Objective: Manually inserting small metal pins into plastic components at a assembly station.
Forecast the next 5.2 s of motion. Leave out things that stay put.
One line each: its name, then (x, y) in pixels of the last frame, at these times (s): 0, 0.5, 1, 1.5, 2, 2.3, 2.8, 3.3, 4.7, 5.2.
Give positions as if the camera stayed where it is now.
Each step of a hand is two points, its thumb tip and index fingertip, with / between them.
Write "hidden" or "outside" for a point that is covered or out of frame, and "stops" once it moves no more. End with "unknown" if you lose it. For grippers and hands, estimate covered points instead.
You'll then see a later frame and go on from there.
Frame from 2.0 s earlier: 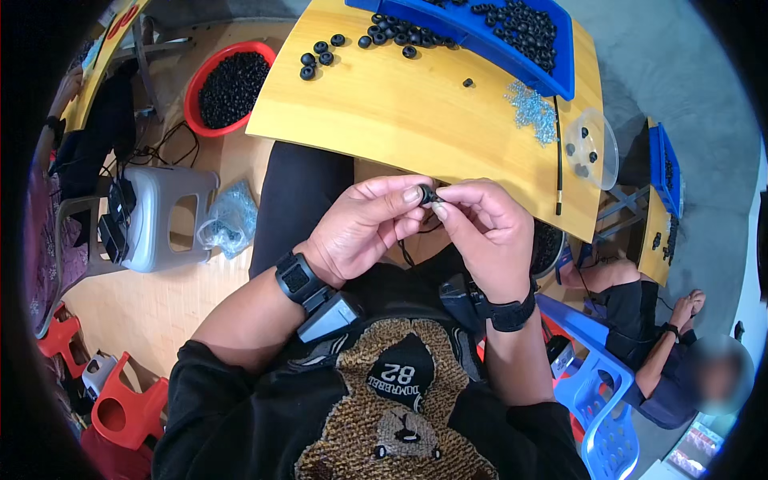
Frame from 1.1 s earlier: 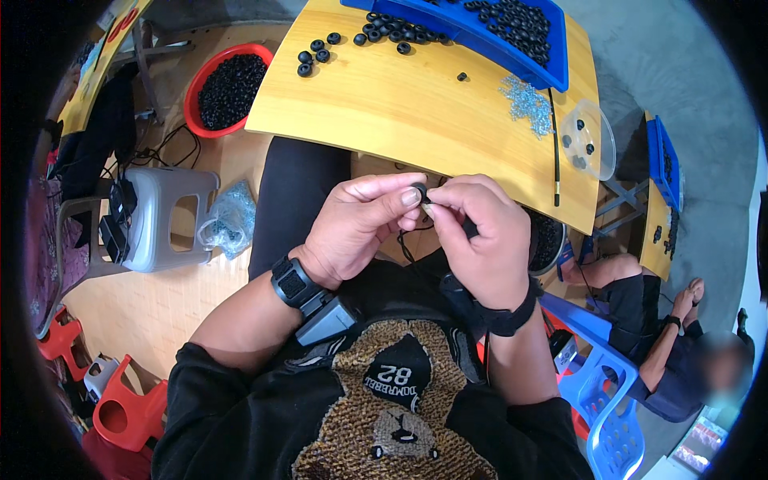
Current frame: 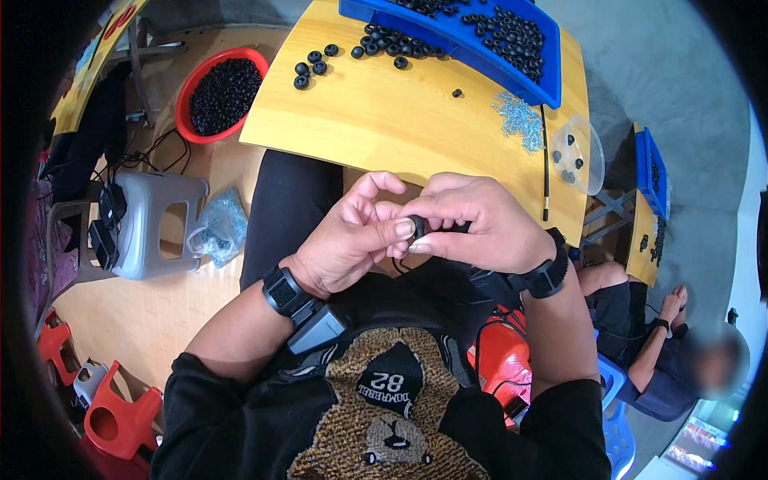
round black plastic cap: (415, 227) (410, 240) (410, 240) (407, 243) (395, 227) (397, 223) (390, 222) (396, 236) (376, 192) (381, 214)
left hand: (400, 223)/(401, 189) (402, 239)/(414, 209) (400, 238)/(405, 211) (397, 239)/(408, 221) (384, 225)/(395, 204) (382, 221)/(395, 204) (380, 221)/(388, 198) (367, 195)/(397, 203) (362, 194)/(388, 188) (370, 219)/(389, 206)
right hand: (424, 252)/(399, 224) (405, 262)/(398, 243) (396, 262)/(396, 241) (399, 265)/(403, 248) (386, 247)/(386, 231) (387, 242)/(383, 228) (384, 242)/(382, 228) (391, 256)/(389, 236) (382, 215)/(376, 186) (393, 225)/(384, 203)

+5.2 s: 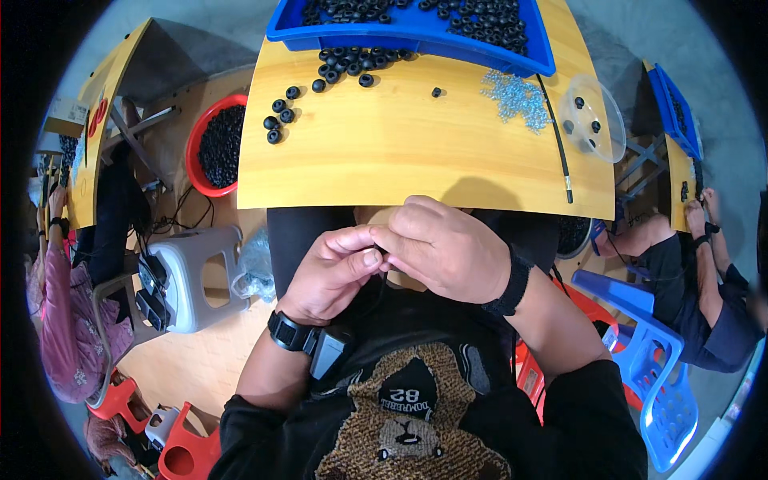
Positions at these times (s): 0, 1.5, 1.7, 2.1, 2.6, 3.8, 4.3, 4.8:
round black plastic cap: (380, 251) hidden hidden hidden (386, 267) (395, 341) (391, 336) hidden
left hand: (372, 257)/(390, 237) (369, 307)/(402, 270) (366, 297)/(398, 263) (371, 276)/(396, 247) (359, 279)/(394, 240) (362, 336)/(384, 329) (374, 360)/(406, 320) (377, 248)/(399, 239)
right hand: (393, 260)/(377, 243) (402, 315)/(380, 292) (402, 304)/(387, 284) (403, 280)/(396, 262) (399, 277)/(384, 247) (350, 361)/(346, 325) (347, 377)/(346, 332) (397, 269)/(379, 246)

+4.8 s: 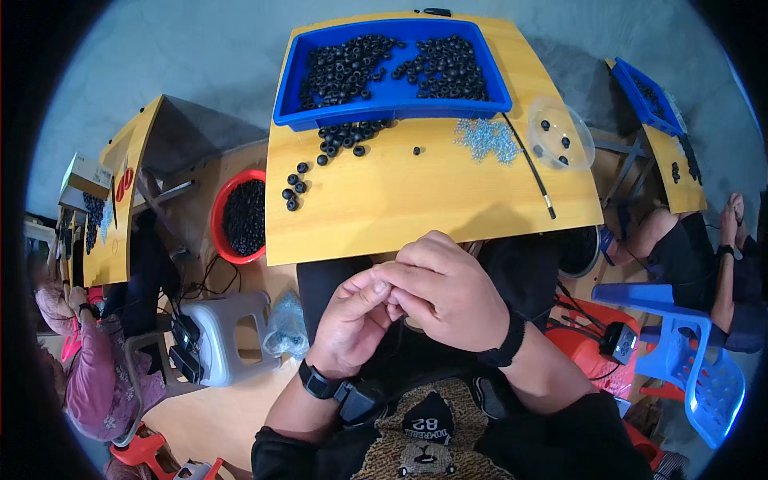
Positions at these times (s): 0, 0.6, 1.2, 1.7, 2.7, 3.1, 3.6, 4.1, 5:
round black plastic cap: hidden hidden hidden (386, 157) (386, 167) (399, 202) (414, 209) (419, 208) (440, 303)
small black insert with metal pin: hidden hidden (444, 159) (441, 162) (460, 181) (437, 198) (430, 206) (429, 206) (451, 311)
left hand: (381, 281)/(399, 273) (408, 167)/(417, 164) (389, 158)/(389, 148) (386, 165)/(388, 148) (372, 172)/(390, 158) (383, 207)/(403, 194) (396, 215)/(416, 202) (403, 214)/(420, 203) (440, 309)/(451, 296)
right hand: (398, 295)/(380, 276) (418, 172)/(416, 161) (440, 166)/(443, 161) (444, 168)/(442, 161) (464, 190)/(464, 180) (445, 208)/(440, 195) (438, 215)/(430, 203) (436, 216)/(430, 203) (462, 311)/(458, 298)

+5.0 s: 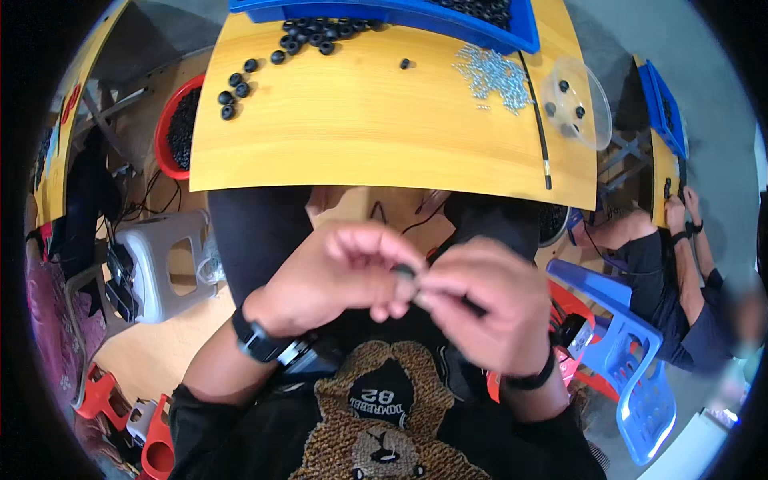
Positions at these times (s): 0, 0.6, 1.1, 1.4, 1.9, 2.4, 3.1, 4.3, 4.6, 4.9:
round black plastic cap: (403, 274) (349, 350) (358, 300) (369, 296) (364, 256) (368, 267) hidden (388, 304) (378, 301) (370, 297)
small black insert with metal pin: (416, 289) hidden hidden hidden (385, 265) (389, 291) (394, 328) (400, 320) (395, 317) (384, 302)
left hand: (403, 284)/(419, 267) (345, 371)/(363, 343) (350, 316)/(371, 287) (360, 306)/(375, 282) (351, 269)/(367, 249) (355, 279)/(372, 261) (359, 322)/(380, 303) (365, 312)/(382, 296) (360, 312)/(377, 294) (344, 300)/(366, 282)
right hand: (431, 291)/(431, 276) (379, 379)/(378, 362) (382, 323)/(378, 310) (391, 315)/(386, 307) (393, 276)/(384, 260) (395, 300)/(389, 290) (404, 335)/(395, 326) (403, 328)/(392, 316) (400, 327)/(387, 313) (392, 314)/(380, 297)

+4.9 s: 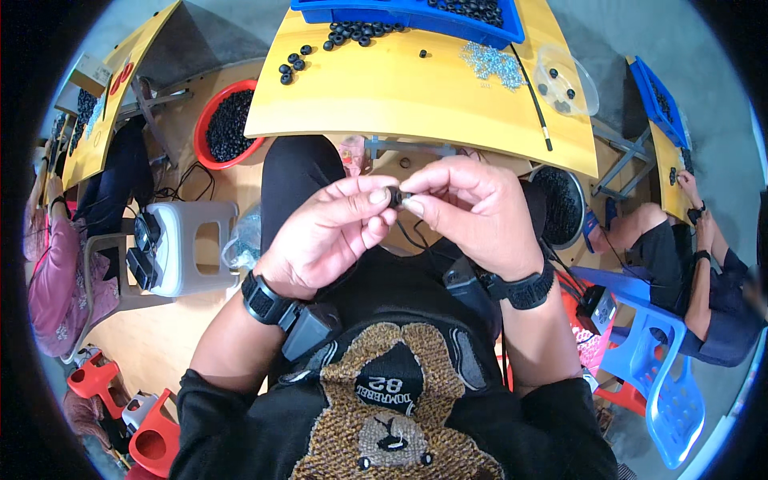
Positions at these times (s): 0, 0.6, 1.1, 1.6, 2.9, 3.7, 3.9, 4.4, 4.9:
right hand: (412, 208)/(403, 191) (420, 208)/(413, 193) (423, 206)/(419, 189) (418, 208)/(412, 188) (413, 204)/(415, 189) (407, 203)/(407, 186) (408, 201)/(408, 184) stops

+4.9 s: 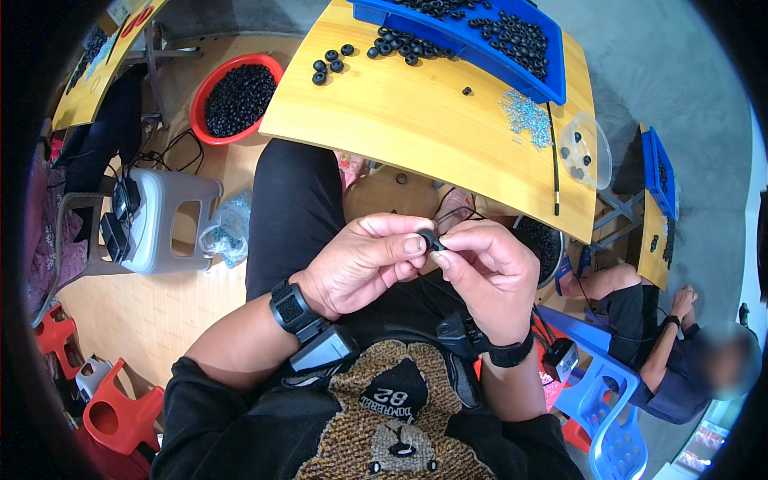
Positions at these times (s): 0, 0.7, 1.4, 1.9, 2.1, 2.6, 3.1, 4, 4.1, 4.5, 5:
round black plastic cap: (427, 240) (427, 242) (425, 259) (421, 274) (419, 277) (420, 260) (409, 259) (414, 258) (417, 260) (405, 240) (407, 234)
small black insert with metal pin: (438, 246) hidden hidden hidden hidden hidden hidden hidden hidden hidden (416, 237)
left hand: (407, 240)/(428, 225) (409, 241)/(421, 213) (417, 266)/(425, 234) (419, 284)/(423, 248) (416, 288)/(422, 250) (408, 246)/(417, 238) (404, 243)/(414, 232) (399, 251)/(401, 231) (402, 256)/(405, 234) (394, 236)/(416, 224) (382, 223)/(412, 223)
right hand: (440, 259)/(445, 242) (434, 260)/(431, 234) (428, 285)/(417, 251) (422, 300)/(405, 259) (421, 305)/(401, 262) (420, 279)/(413, 249) (409, 275)/(404, 247) (400, 271)/(388, 241) (403, 275)/(391, 241) (401, 265)/(392, 216) (409, 250)/(404, 215)

